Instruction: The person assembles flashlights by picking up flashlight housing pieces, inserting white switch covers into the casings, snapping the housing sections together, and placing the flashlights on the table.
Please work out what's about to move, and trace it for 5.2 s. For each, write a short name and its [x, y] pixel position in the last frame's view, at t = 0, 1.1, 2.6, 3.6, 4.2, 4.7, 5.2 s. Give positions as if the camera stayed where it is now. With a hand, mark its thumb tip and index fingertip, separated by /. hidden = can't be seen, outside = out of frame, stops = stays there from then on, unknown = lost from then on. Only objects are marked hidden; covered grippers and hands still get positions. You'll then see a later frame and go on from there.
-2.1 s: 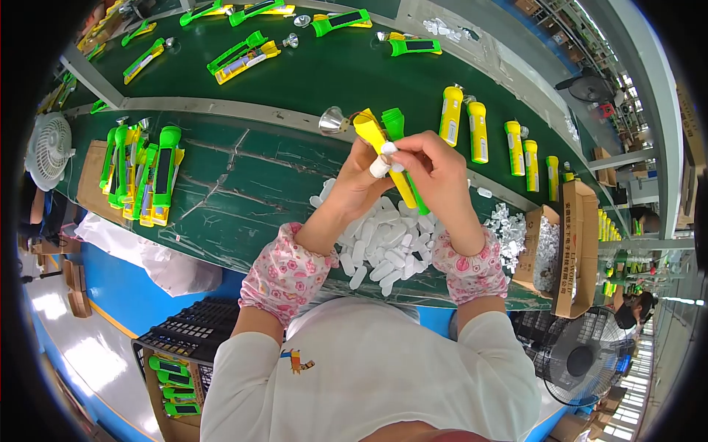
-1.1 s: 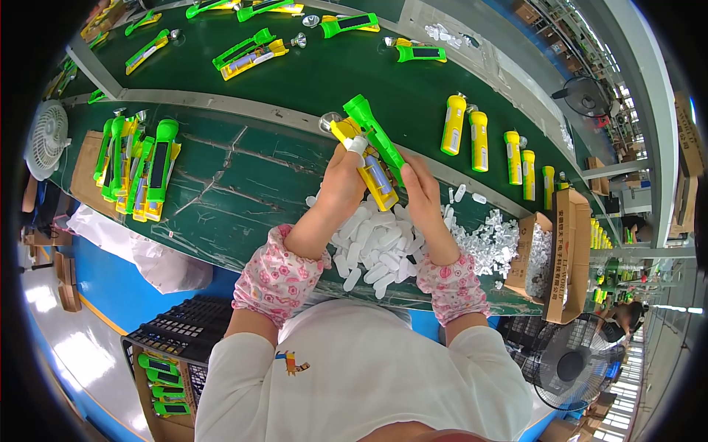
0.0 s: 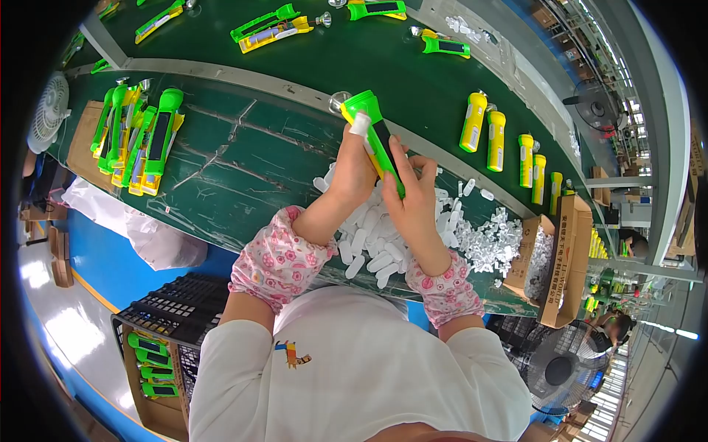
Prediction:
green and yellow flashlight: [374, 140] [425, 164] [435, 175] [399, 62] [420, 74] stops
green and yellow flashlight: [445, 44] [445, 44] [445, 44] [457, 57] [458, 120] [417, 141] [416, 148]
left hand: [367, 120]/[382, 116] [398, 139]/[408, 118] [419, 162]/[427, 155] [403, 57]/[392, 54] [439, 124]/[443, 132] [402, 118]/[432, 129] [409, 131]/[423, 134]
right hand: [393, 176]/[397, 142] [394, 215]/[404, 185] [437, 171]/[437, 159] [477, 63]/[481, 44] [460, 152]/[473, 128] [433, 211]/[440, 204] [443, 207]/[449, 202]

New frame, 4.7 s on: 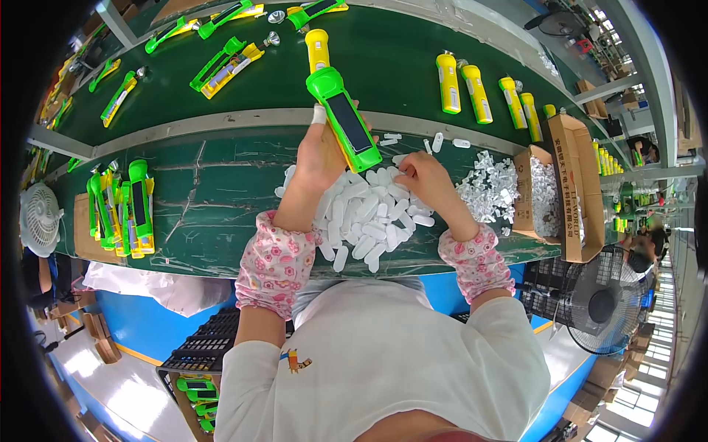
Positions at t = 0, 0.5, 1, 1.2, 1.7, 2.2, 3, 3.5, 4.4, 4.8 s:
green and yellow flashlight: [343, 119] [337, 128] [342, 133] [346, 126] [328, 129] [319, 127] [313, 128] [298, 129] [355, 136] [351, 140]
white oval plastic cover: hidden [405, 175] [353, 129] [353, 130] hidden hidden hidden hidden hidden hidden
left hand: [318, 105]/[355, 101] [325, 114]/[349, 110] [345, 133]/[353, 103] [347, 134]/[352, 106] [317, 118]/[323, 108] [309, 115]/[320, 108] [299, 108]/[309, 98] [279, 111]/[301, 110] [357, 135]/[354, 113] [356, 135]/[350, 118]
right hand: [400, 180]/[405, 169] [405, 172]/[410, 166] [356, 124]/[359, 113] [360, 136]/[364, 113] [362, 138]/[357, 116] [358, 130]/[350, 116] [339, 168]/[324, 136] [447, 168]/[447, 159] [371, 130]/[369, 121] [361, 128]/[374, 98]

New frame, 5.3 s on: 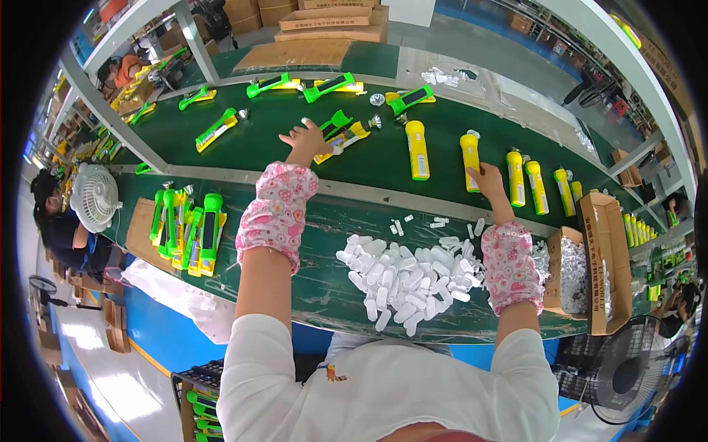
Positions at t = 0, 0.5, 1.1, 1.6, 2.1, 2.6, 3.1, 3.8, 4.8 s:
green and yellow flashlight: [471, 161] [482, 173] stops
green and yellow flashlight: [337, 135] [354, 134] [375, 191] [394, 204] [390, 208] [387, 209] [374, 206] [365, 206] [372, 207]
white oval plastic cover: hidden hidden hidden [430, 209] [405, 208] [389, 206] hidden hidden hidden
left hand: [334, 151]/[302, 121] [343, 155]/[329, 126] [364, 181]/[379, 188] [378, 194]/[402, 199] [368, 195]/[392, 188] [384, 211]/[385, 185] [352, 194]/[364, 188] [357, 191]/[371, 189] [359, 190]/[379, 193]
right hand: [466, 169]/[479, 164] [456, 193]/[466, 174] [443, 262]/[446, 258] [435, 219]/[442, 214] [409, 207]/[410, 200] [391, 211]/[393, 196] [399, 217]/[397, 200] [388, 236]/[381, 208] [482, 268]/[483, 256]

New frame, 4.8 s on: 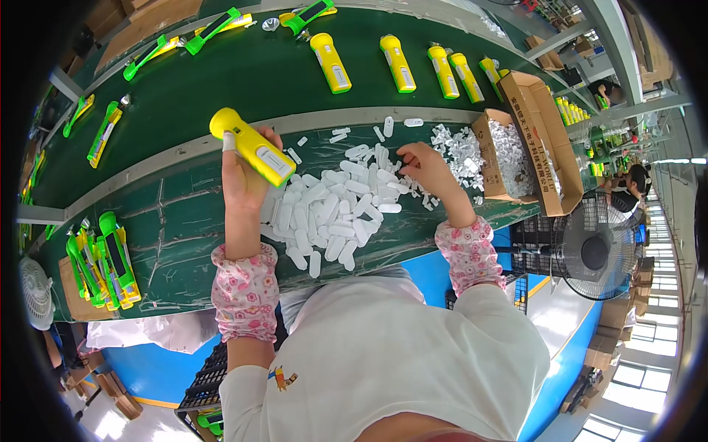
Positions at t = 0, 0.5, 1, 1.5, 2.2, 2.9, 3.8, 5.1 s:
green and yellow flashlight: [252, 146] [298, 152] [294, 145] [280, 128] [259, 75] stops
green and yellow flashlight: [308, 15] [308, 15] [308, 15] [308, 15] [308, 19] [272, 132] [295, 148] [258, 146]
white oval plastic cover: hidden hidden hidden hidden hidden [350, 153] [295, 134] hidden
left hand: [227, 133]/[253, 127] [275, 139]/[289, 127] [287, 149]/[276, 127] [268, 116]/[268, 108] [267, 67]/[263, 62] [256, 118]/[270, 111] [270, 135]/[299, 118] [247, 135]/[257, 123]
right hand: [404, 172]/[402, 158] [295, 144]/[300, 133] [294, 140]/[295, 132] [275, 104]/[282, 84] [334, 22]/[327, 7] [355, 171]/[355, 162] [300, 132]/[262, 109] [292, 157]/[282, 129]

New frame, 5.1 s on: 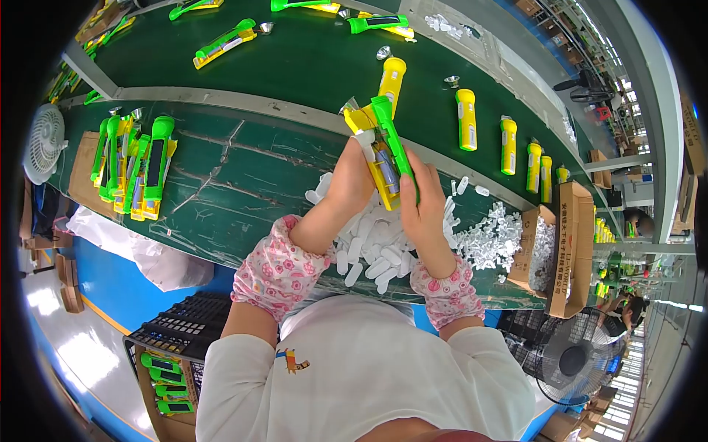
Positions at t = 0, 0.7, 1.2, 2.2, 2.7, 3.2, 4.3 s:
green and yellow flashlight: [384, 152] [384, 150] [359, 147] [399, 163] [389, 158] [364, 71] [382, 60]
green and yellow flashlight: [381, 24] [381, 24] [381, 24] [381, 24] [381, 24] [393, 29] [370, 80]
left hand: [372, 135]/[381, 129] [382, 139]/[392, 137] [346, 118]/[366, 130] [402, 157]/[402, 138] [392, 150]/[389, 134] [366, 62]/[360, 61] [348, 56]/[377, 52]
right hand: [406, 178]/[408, 150] [393, 192]/[398, 154] [473, 222]/[470, 211] [415, 155]/[416, 147] [399, 141]/[413, 131] [419, 40]/[412, 21] [446, 78]/[441, 70]

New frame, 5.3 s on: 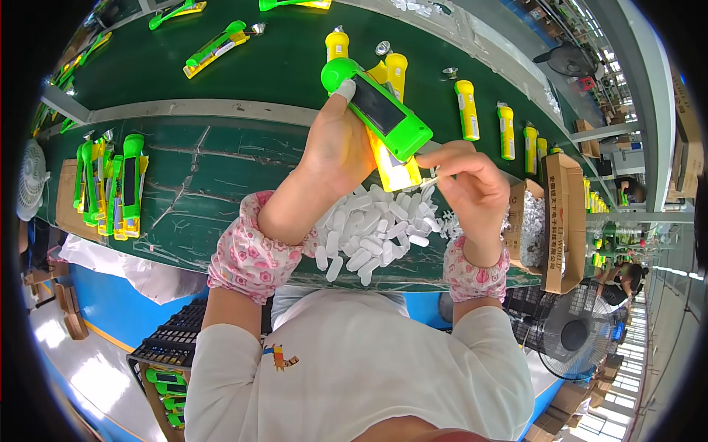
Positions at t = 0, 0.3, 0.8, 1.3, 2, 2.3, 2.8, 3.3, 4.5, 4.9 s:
green and yellow flashlight: [378, 116] [381, 117] [386, 123] [406, 117] [367, 134] [375, 160] [365, 157] [324, 139] [363, 150] [331, 141]
small white plastic strip: [429, 180] [412, 168] hidden hidden hidden hidden hidden hidden hidden hidden
white oval plastic cover: hidden hidden hidden hidden [435, 177] [368, 154] [366, 143] hidden [349, 129] hidden
left hand: [347, 82]/[382, 77] [354, 83]/[387, 75] [361, 91]/[394, 88] [371, 79]/[407, 78] [331, 103]/[367, 101] [350, 135]/[378, 126] [356, 140]/[372, 127] [318, 122]/[329, 116] [332, 120]/[360, 135] [315, 117]/[338, 135]
right hand: [435, 178]/[436, 166] [414, 187]/[416, 170] [410, 208]/[410, 188] [409, 157]/[437, 113] [440, 180]/[437, 172] [372, 149]/[368, 138] [370, 149]/[381, 103] [372, 161]/[369, 139] [405, 192]/[409, 167] [462, 199]/[469, 197]

